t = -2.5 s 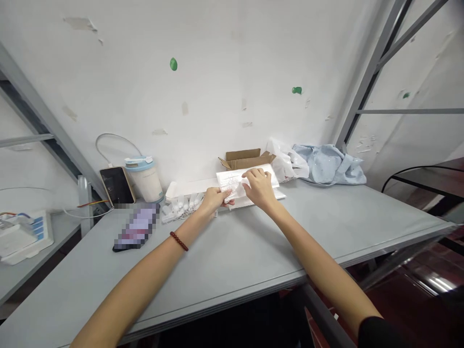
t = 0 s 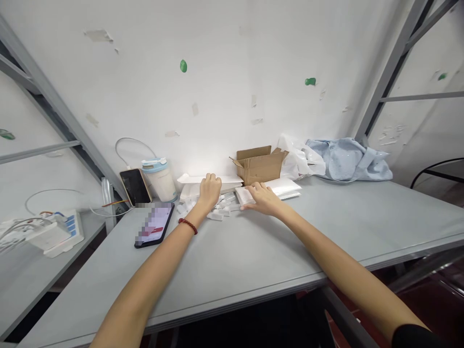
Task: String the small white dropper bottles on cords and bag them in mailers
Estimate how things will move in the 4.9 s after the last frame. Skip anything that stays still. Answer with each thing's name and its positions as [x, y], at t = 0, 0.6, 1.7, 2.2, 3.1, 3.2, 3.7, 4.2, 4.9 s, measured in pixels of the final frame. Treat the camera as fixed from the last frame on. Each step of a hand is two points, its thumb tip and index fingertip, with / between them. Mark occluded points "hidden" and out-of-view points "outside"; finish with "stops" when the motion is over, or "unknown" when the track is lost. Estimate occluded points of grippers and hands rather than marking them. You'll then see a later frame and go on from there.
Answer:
white bubble mailer: [210, 180] [227, 190] [254, 206] [254, 202] [254, 203] [254, 203] [252, 206] [258, 194] [257, 194]
small white dropper bottle on cord: hidden hidden hidden hidden [205, 198] [204, 198] [215, 197] hidden hidden
left hand: [215, 184]/[218, 184] [235, 203]/[238, 205] [223, 201]/[220, 207] [190, 205]/[185, 212] [205, 199]/[203, 202] [205, 196]/[202, 200] [217, 197]/[217, 198] [183, 207]/[183, 207] [189, 211]/[182, 217]
right hand: [242, 208]/[245, 191] [247, 196]/[236, 184] [237, 214]/[229, 187] [239, 206]/[232, 192] [239, 208]/[232, 194] [238, 208]/[231, 194] [237, 209]/[230, 195] [245, 194]/[242, 180] [244, 195]/[242, 180]

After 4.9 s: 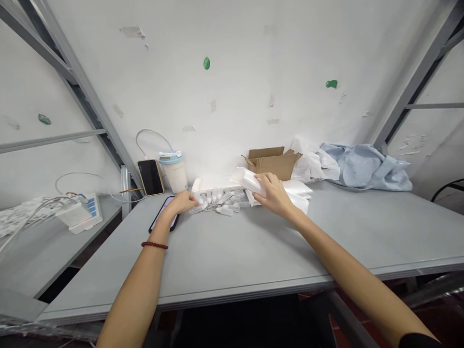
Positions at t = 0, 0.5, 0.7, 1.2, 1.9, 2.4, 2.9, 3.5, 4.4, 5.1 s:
white bubble mailer: [273, 191] [268, 198] [267, 199] [265, 204] [269, 199] [268, 200] [266, 202] [265, 205] [260, 213] [265, 215]
small white dropper bottle on cord: hidden [207, 190] [213, 193] [226, 194] hidden hidden hidden hidden hidden hidden
small white dropper bottle on cord: hidden hidden hidden hidden [203, 203] [210, 184] [226, 190] hidden hidden hidden
left hand: [200, 204]/[193, 209] [208, 189]/[207, 193] [213, 194]/[214, 198] [227, 196]/[231, 197] [200, 211]/[200, 206] [212, 184]/[209, 180] [229, 191]/[225, 193] [231, 195]/[234, 199] [230, 206]/[229, 209] [225, 188]/[226, 198]
right hand: [255, 192]/[253, 178] [250, 201]/[246, 187] [250, 203]/[245, 189] [246, 208]/[240, 194] [251, 201]/[246, 189] [250, 202]/[245, 189] [247, 205]/[241, 192] [245, 209]/[238, 195] [240, 214]/[232, 197] [240, 211]/[236, 209]

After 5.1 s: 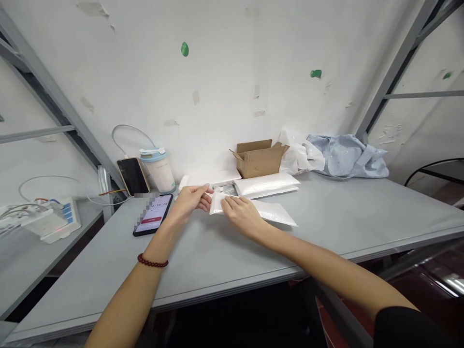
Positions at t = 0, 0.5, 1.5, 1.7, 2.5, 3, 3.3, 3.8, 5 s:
white bubble mailer: [254, 209] [268, 202] [266, 181] [266, 181] [266, 180] stops
white bubble mailer: [209, 179] [209, 179] [209, 179] [209, 179] [212, 174] [208, 174] [245, 190] [245, 188] [255, 204]
left hand: [212, 185]/[214, 194] [224, 201]/[229, 205] [224, 181]/[224, 182] [197, 181]/[198, 183] [191, 175]/[193, 175] [180, 185]/[184, 183] [216, 200]/[220, 199] [209, 194]/[210, 193] [223, 205]/[219, 211]
right hand: [229, 207]/[225, 205] [229, 192]/[241, 197] [262, 188]/[258, 179] [264, 186]/[259, 181] [263, 187]/[258, 183] [236, 190]/[227, 185] [236, 194]/[231, 195] [236, 200]/[230, 195] [231, 214]/[220, 191]

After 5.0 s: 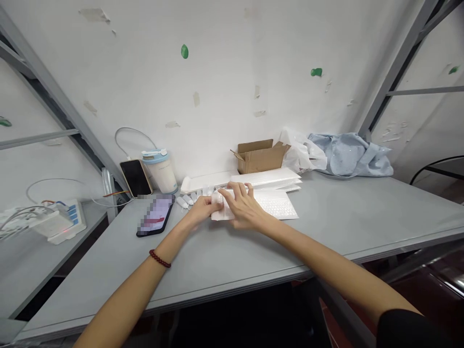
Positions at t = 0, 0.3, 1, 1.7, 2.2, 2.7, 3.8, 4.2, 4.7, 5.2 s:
white bubble mailer: [256, 204] [258, 202] [259, 203] [260, 205] [261, 205] [261, 204] [268, 200] [268, 203] [265, 205] [262, 208]
small white dropper bottle on cord: hidden hidden hidden hidden hidden hidden hidden [188, 187] [207, 191] [217, 199]
left hand: [224, 205]/[220, 211] [227, 207]/[220, 216] [204, 198]/[201, 198] [203, 197]/[205, 202] [204, 194]/[205, 199] [210, 196]/[206, 202] [205, 200]/[208, 200] [192, 186]/[194, 186] [209, 189]/[208, 190] [219, 197]/[222, 200]
right hand: [233, 215]/[221, 191] [232, 217]/[224, 190] [234, 207]/[228, 193] [235, 207]/[230, 194] [236, 205]/[231, 192] [235, 205]/[231, 191] [239, 196]/[236, 184] [238, 200]/[234, 188] [236, 204]/[232, 190] [232, 207]/[228, 195]

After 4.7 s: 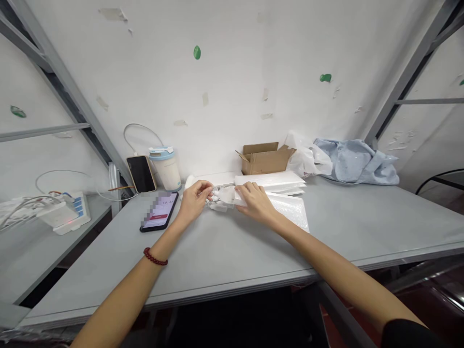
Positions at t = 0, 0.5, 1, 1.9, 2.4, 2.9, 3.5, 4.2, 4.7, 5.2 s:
white bubble mailer: [270, 207] [267, 210] [273, 207] [271, 208] [272, 207] [268, 217] [268, 217] [269, 217] [267, 217] [253, 209]
small white dropper bottle on cord: [212, 190] [220, 198] hidden hidden hidden hidden hidden hidden hidden hidden
small white dropper bottle on cord: hidden hidden hidden hidden [204, 188] [224, 203] hidden hidden hidden hidden
left hand: [213, 188]/[213, 189] [223, 196]/[226, 199] [210, 192]/[212, 196] [213, 198]/[214, 202] [207, 187]/[207, 189] [225, 206]/[224, 207] [225, 219]/[227, 220] [231, 221]/[233, 220] [228, 211]/[229, 214] [218, 196]/[209, 207]
right hand: [239, 204]/[236, 190] [235, 208]/[231, 195] [239, 202]/[237, 190] [238, 204]/[236, 190] [239, 201]/[237, 187] [231, 217]/[225, 204] [237, 230]/[228, 203] [237, 229]/[230, 215] [236, 228]/[225, 210] [232, 213]/[224, 197]

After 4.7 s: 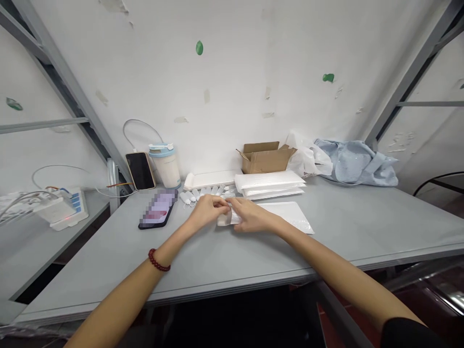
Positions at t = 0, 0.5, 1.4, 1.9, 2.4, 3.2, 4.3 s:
white bubble mailer: [267, 216] [253, 208] [265, 203] [262, 183] [268, 175] stops
white bubble mailer: [211, 179] [211, 179] [211, 179] [211, 179] [211, 179] [211, 179] [189, 169]
left hand: [228, 209]/[229, 213] [218, 194]/[209, 206] [232, 206]/[233, 202] [238, 189]/[227, 200] [248, 173]/[244, 180] [210, 181]/[212, 184] [196, 167]/[198, 168]
right hand: [236, 227]/[225, 209] [232, 212]/[224, 195] [239, 201]/[236, 203] [240, 185]/[245, 172] [267, 178]/[261, 177] [262, 184]/[257, 178] [260, 187]/[256, 176]

